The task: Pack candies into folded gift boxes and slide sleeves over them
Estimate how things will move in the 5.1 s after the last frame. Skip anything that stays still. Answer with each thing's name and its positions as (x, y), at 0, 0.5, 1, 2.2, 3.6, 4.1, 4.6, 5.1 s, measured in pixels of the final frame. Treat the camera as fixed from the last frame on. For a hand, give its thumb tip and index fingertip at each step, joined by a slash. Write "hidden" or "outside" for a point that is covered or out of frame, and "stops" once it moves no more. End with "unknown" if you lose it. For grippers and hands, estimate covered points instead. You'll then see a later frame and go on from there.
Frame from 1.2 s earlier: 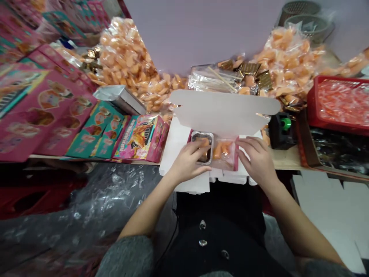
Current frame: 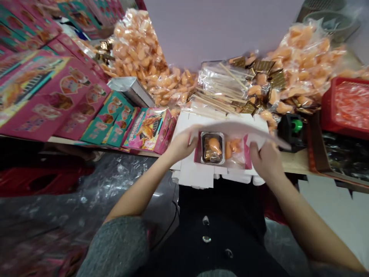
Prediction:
pink printed gift box: (224, 146) (222, 139) (221, 136) (225, 139) (231, 137) (228, 139) stops
left hand: (198, 141)/(204, 131) (204, 153)/(203, 125) (207, 141)/(201, 123) (208, 159)/(205, 139) (234, 145)/(239, 143) (237, 144)/(248, 138) (249, 142)/(244, 132) (217, 146)/(224, 128)
right hand: (250, 144)/(251, 136) (245, 154)/(245, 141) (258, 117)/(251, 120) (249, 143)/(251, 129) (285, 148)/(279, 139) (252, 143)/(260, 126) (286, 151)/(305, 136) (301, 135)/(301, 139)

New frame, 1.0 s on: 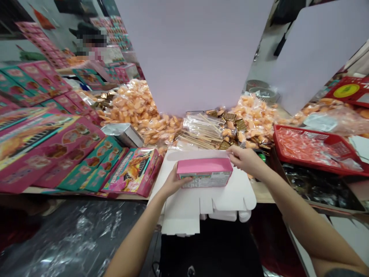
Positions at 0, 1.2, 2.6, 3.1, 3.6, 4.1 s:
pink printed gift box: (204, 171) (207, 174) (212, 172) (210, 174) stops
left hand: (192, 177)/(186, 160) (192, 196)/(189, 176) (214, 180)/(219, 177) (216, 179)/(224, 173) (226, 176)/(221, 167) (200, 182)/(205, 165)
right hand: (229, 155)/(225, 157) (227, 177)/(226, 164) (252, 180)/(249, 172) (228, 177)/(233, 162) (255, 182)/(266, 168) (267, 166)/(268, 170)

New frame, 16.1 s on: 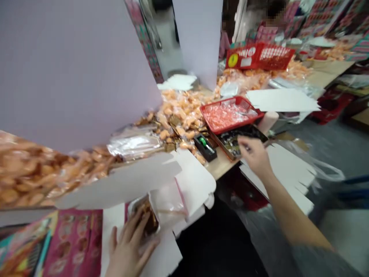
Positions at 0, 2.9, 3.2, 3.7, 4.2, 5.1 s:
long gold sachet: (148, 215) (138, 225) (141, 230) (151, 221) stops
small dark candy packet: hidden hidden hidden (247, 141) (215, 162) (141, 210)
left hand: (150, 233)/(147, 213) (125, 240)/(125, 222) (128, 240)/(122, 221) (146, 237)/(144, 220) (153, 239)/(147, 221) (155, 235)/(150, 217)
right hand: (241, 144)/(238, 139) (152, 212)/(148, 207) (141, 218)/(133, 216) (243, 139)/(240, 140) unknown

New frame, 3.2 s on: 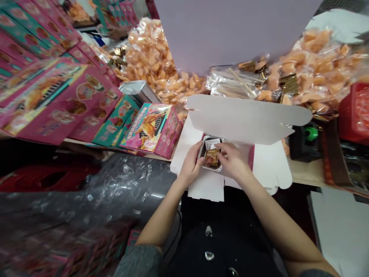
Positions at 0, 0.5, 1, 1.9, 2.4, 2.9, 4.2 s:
small foil tray: (212, 153) (219, 150) stops
small dark candy packet: hidden outside (333, 167) (217, 146) (220, 148) hidden hidden
wrapped orange candy: hidden hidden hidden hidden (243, 168) (210, 145) (229, 147)
wrapped orange candy: hidden hidden hidden hidden (294, 141) hidden (241, 152)
left hand: (205, 159)/(204, 142) (213, 167)/(217, 155) (218, 173)/(217, 158) (217, 171)/(219, 156) (244, 170)/(245, 163) (212, 150)/(212, 143) (208, 143)/(207, 136)
right hand: (216, 152)/(211, 146) outside unknown

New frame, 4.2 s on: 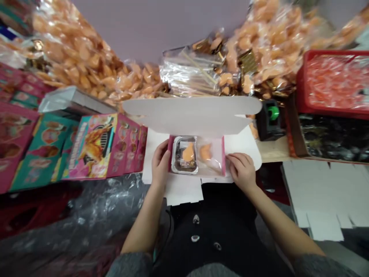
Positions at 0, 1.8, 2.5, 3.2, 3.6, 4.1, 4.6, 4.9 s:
pink gift box with white interior: (197, 146) (201, 148) (201, 156) (195, 151) (199, 149) (202, 146) stops
wrapped wooden sticks: (211, 166) (211, 166) (212, 174) hidden hidden hidden hidden hidden
wrapped orange candy: (188, 152) (188, 152) (191, 161) hidden hidden hidden hidden hidden
left hand: (169, 152)/(169, 143) (191, 176)/(190, 157) (170, 153)/(176, 141) (179, 155)/(173, 138) (183, 158)/(175, 140) (185, 160)/(177, 142) (159, 146)/(163, 140) unknown

